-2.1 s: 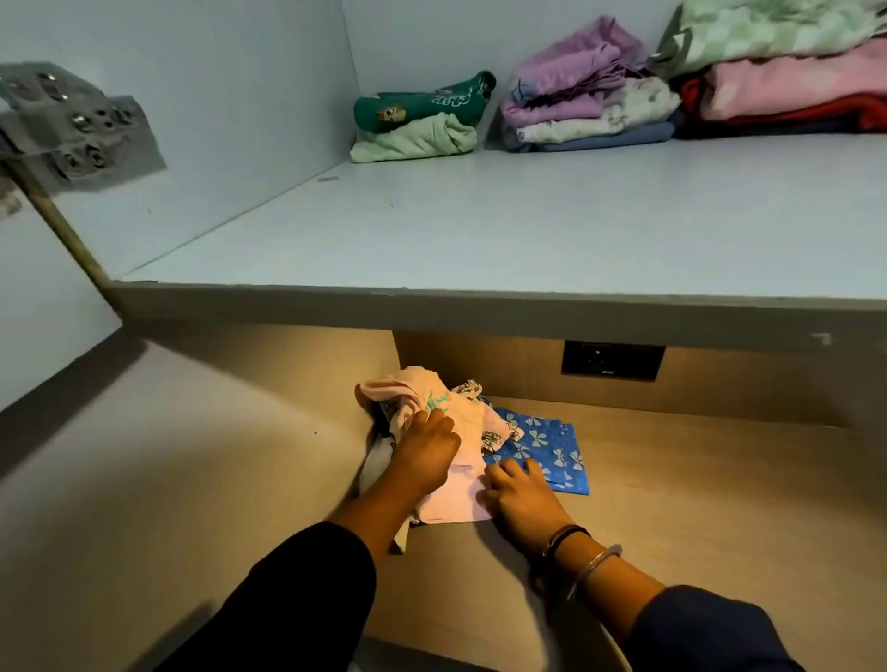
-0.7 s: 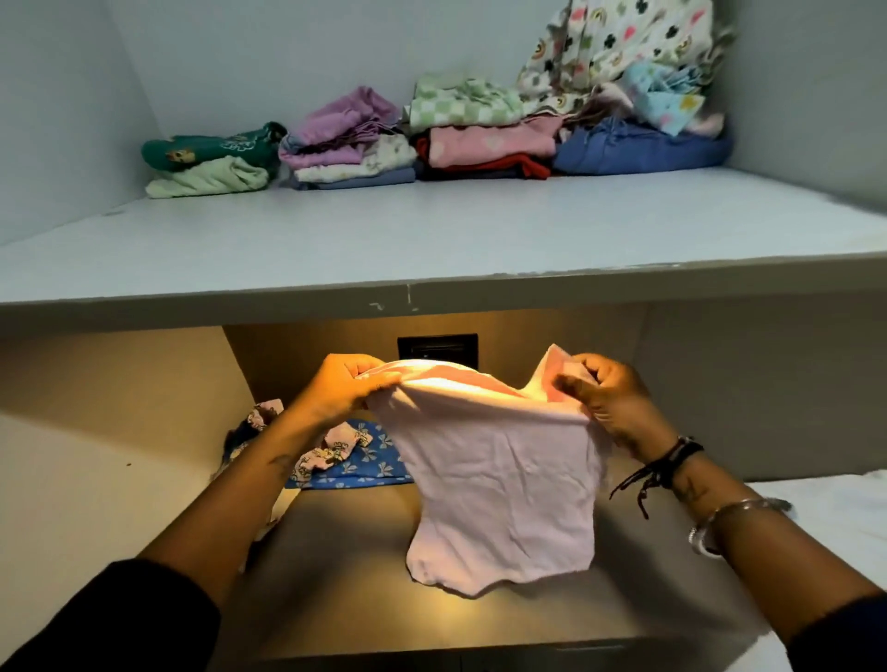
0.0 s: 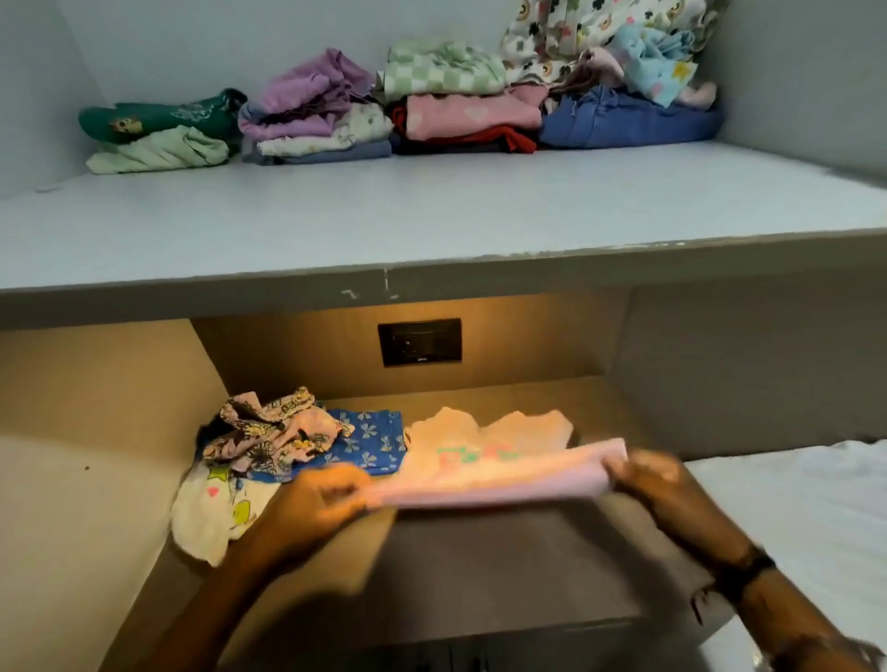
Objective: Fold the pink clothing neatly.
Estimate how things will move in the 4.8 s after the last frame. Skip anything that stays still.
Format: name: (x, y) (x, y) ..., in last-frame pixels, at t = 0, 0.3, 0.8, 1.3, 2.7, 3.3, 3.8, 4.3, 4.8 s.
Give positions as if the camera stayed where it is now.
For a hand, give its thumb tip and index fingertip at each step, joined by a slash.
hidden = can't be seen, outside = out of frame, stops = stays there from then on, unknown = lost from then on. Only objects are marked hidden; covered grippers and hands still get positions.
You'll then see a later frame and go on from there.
plain pink top: (488, 461) (504, 557) (505, 526) (483, 490) (486, 490) (487, 495) (472, 523) (455, 518) (453, 531)
left hand: (372, 501)/(375, 504) (385, 590)/(386, 596) (426, 470)/(417, 441) (410, 521)/(402, 513) (461, 441)/(459, 462) (463, 544)/(476, 504) (452, 495)/(445, 510) (445, 484)/(430, 492) (446, 539)/(452, 541)
right hand: (609, 458)/(589, 456) (611, 549)/(607, 577) (590, 485)/(618, 473) (533, 474)/(519, 458) (523, 456)/(523, 465) (525, 564)/(519, 521) (524, 517)/(527, 534) (482, 549)/(474, 507) (458, 560)/(475, 540)

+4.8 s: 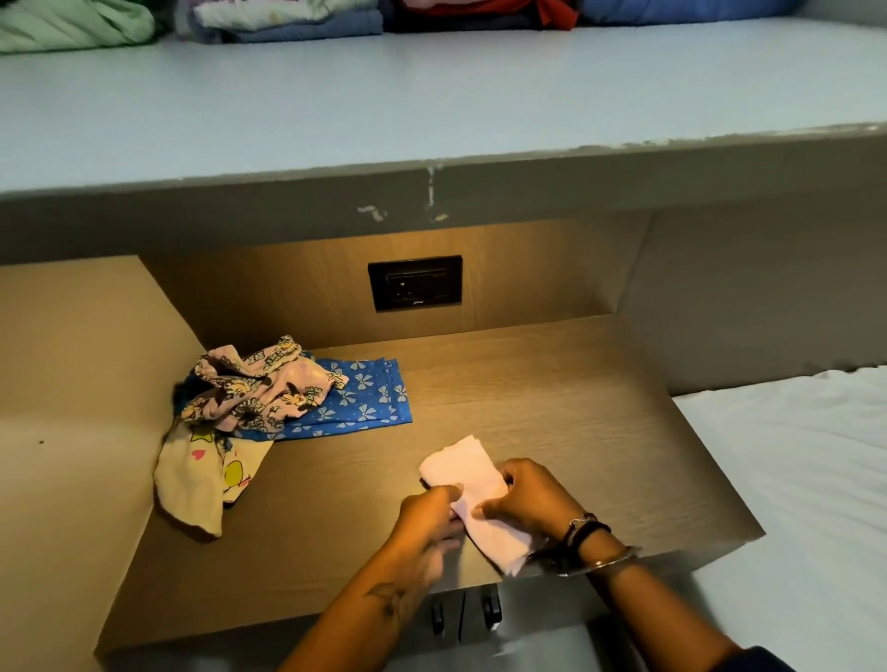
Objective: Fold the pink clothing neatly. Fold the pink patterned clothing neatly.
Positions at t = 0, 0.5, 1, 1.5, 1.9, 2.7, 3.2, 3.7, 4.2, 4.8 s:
plain pink top: (474, 492) (595, 481) (683, 455) (668, 445) (674, 455) stops
pink Minnie Mouse shorts: (261, 387) (261, 387) (261, 387) (261, 387) (261, 387) (254, 391) (374, 377) (447, 305) (464, 488) (454, 460)
left hand: (458, 492)/(465, 494) (589, 448)/(578, 443) (662, 456)/(651, 406) (670, 490)/(649, 437) (337, 442)/(323, 398) (186, 385)/(186, 386) (263, 340)/(264, 327) (369, 280)/(373, 273) (420, 573)/(426, 568) (388, 412)/(366, 388)
right hand: (471, 511)/(486, 490) (600, 471)/(597, 462) (686, 455)/(698, 420) (684, 477)/(679, 436) (484, 453)/(483, 398) (242, 357)/(237, 361) (428, 317)/(423, 322) (510, 260)/(496, 252) (538, 547)/(538, 542) (486, 400)/(507, 372)

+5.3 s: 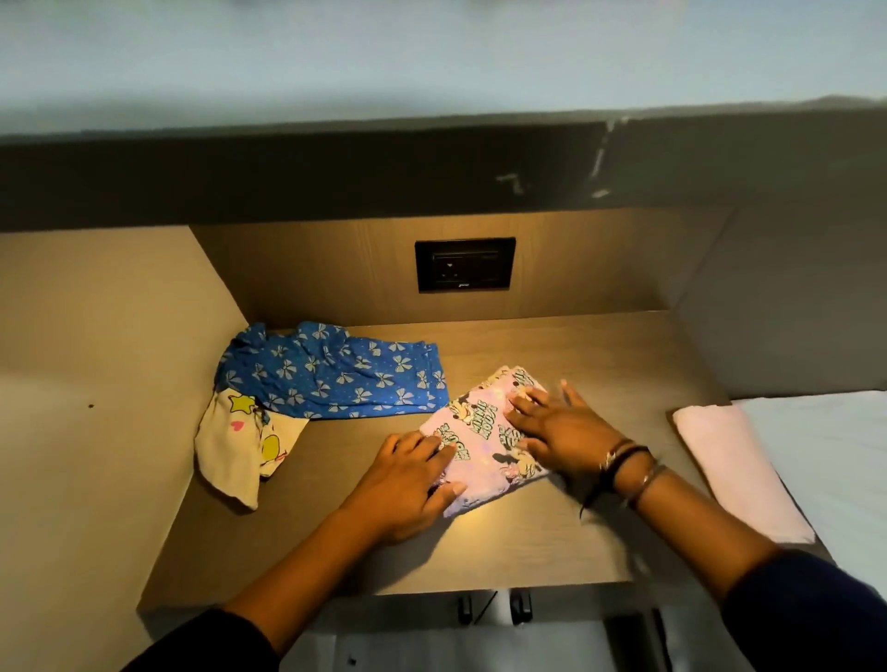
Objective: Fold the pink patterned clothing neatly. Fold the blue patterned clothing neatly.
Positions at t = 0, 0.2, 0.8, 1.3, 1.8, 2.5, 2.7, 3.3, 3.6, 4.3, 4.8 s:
pink Minnie Mouse shorts: (485, 441) (506, 456) (511, 469) (495, 484) (487, 473) (571, 520) (687, 544) (833, 490) (837, 481) (769, 480) (769, 480)
left hand: (461, 481)/(453, 443) (470, 542)/(491, 489) (497, 533)/(504, 527) (480, 481)/(450, 429) (458, 453)/(427, 417) (524, 464)/(546, 456) (594, 464)/(616, 462) (721, 462)/(678, 400) (733, 467)/(728, 428) (346, 428)/(344, 381) (265, 386)/(267, 355)
right hand: (518, 437)/(503, 407) (514, 406)/(489, 384) (541, 574)/(517, 520) (513, 463)/(503, 452) (481, 532)/(479, 467) (588, 478)/(562, 465) (664, 469)/(626, 464) (770, 459)/(773, 445) (740, 493)/(740, 446) (509, 431)/(506, 398) (395, 400)/(403, 400)

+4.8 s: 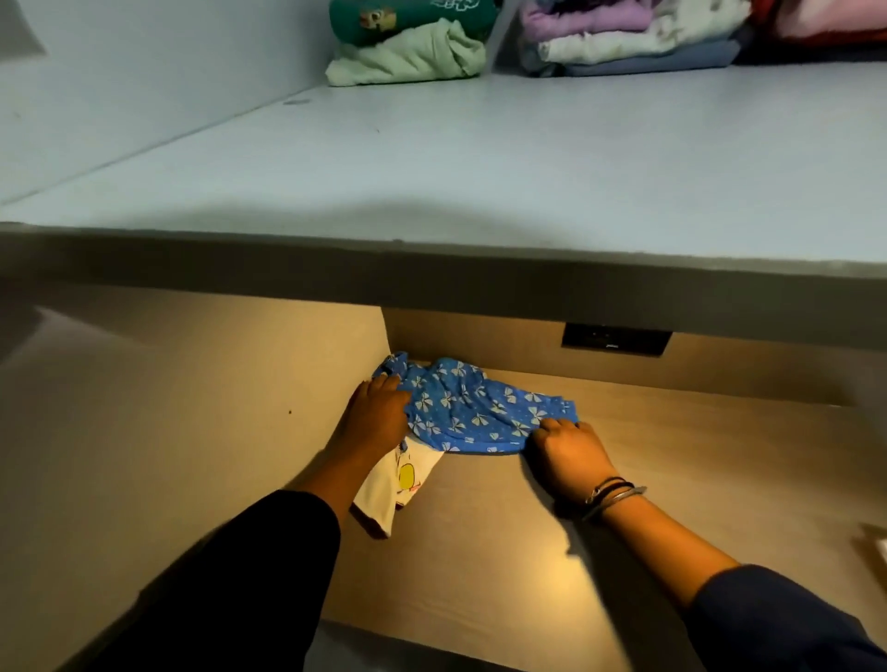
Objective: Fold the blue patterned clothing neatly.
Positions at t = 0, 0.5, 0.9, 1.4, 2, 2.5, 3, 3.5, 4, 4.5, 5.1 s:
blue bow-print pants: (471, 410) (556, 425) (653, 496) (629, 557) (623, 552) (627, 549) (619, 366) (562, 571) (558, 550) (554, 557) (568, 556)
left hand: (405, 416)/(409, 386) (490, 391)/(482, 377) (503, 491)/(493, 470) (510, 511)/(480, 480) (520, 510)/(502, 510) (527, 472)/(523, 478) (508, 336)/(511, 318) (460, 666)/(470, 653) (460, 622)/(461, 603) (449, 483)/(442, 469) (467, 476)/(466, 471)
right hand: (530, 455)/(537, 456) (717, 363)/(697, 355) outside (815, 526)/(824, 507) (732, 564)/(730, 529) (751, 497)/(771, 506) (871, 335)/(866, 346) outside (787, 667)/outside (659, 500)/(673, 484) (726, 419)/(720, 413)

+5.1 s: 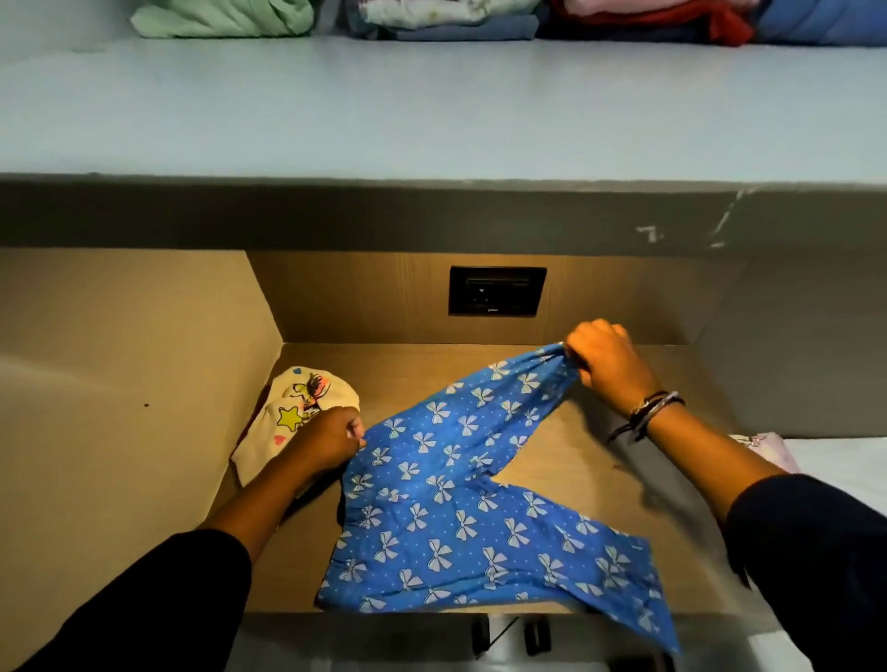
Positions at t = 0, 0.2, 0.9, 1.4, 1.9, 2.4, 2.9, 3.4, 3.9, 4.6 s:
blue bow-print pants: (464, 506) (469, 513) (493, 499) (494, 547) (492, 544) (497, 552) (513, 491) (498, 493) (454, 489) (454, 494)
left hand: (362, 447)/(361, 442) (371, 438)/(371, 438) (370, 395)/(376, 399) (351, 513)/(343, 512) (404, 448)/(383, 453) (399, 447)/(385, 447) (395, 446)/(377, 447) (396, 470)/(386, 481) (363, 467)/(378, 478) (402, 487)/(399, 495)
right hand: (578, 363)/(575, 359) (619, 400)/(606, 392) (655, 456)/(649, 461) outside (636, 595)/(663, 662) (625, 585)/(622, 598) (628, 459)/(652, 482) (619, 455)/(629, 461) (343, 533)/(374, 507) (367, 573)/(409, 497)

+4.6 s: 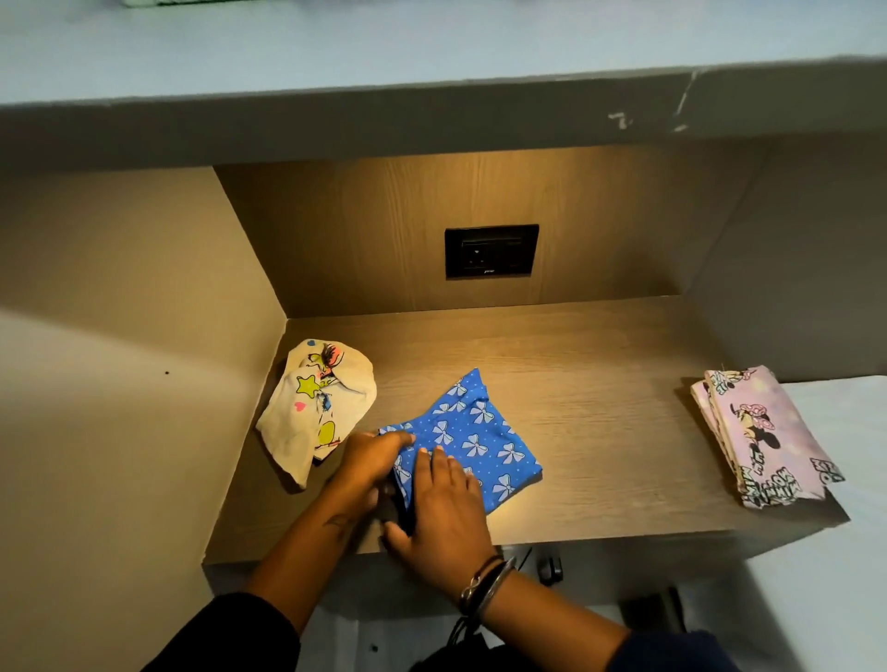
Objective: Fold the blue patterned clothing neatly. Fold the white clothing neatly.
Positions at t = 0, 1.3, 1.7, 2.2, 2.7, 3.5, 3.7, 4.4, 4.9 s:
blue bow-print pants: (464, 441) (482, 450) (596, 440) (752, 430) (738, 427) hidden hidden (771, 423) (771, 423)
white cartoon-print shorts: (316, 402) (316, 402) (316, 402) (316, 402) (316, 402) (315, 386) (317, 385) (482, 433) (479, 446)
left hand: (415, 438)/(413, 446) (479, 422)/(480, 421) (587, 404)/(590, 396) (745, 430)/(718, 397) (736, 431)/(726, 392) (287, 446)/(282, 436) (262, 404)/(262, 398) (351, 395)/(361, 400) (399, 400)/(399, 365)
right hand: (388, 515)/(422, 446) (496, 446)/(499, 432) (618, 416)/(599, 417) (787, 411)/(807, 397) (765, 426)/(775, 391) (316, 442)/(323, 430) (344, 403)/(352, 412) (622, 369)/(613, 363) (546, 393)/(543, 379)

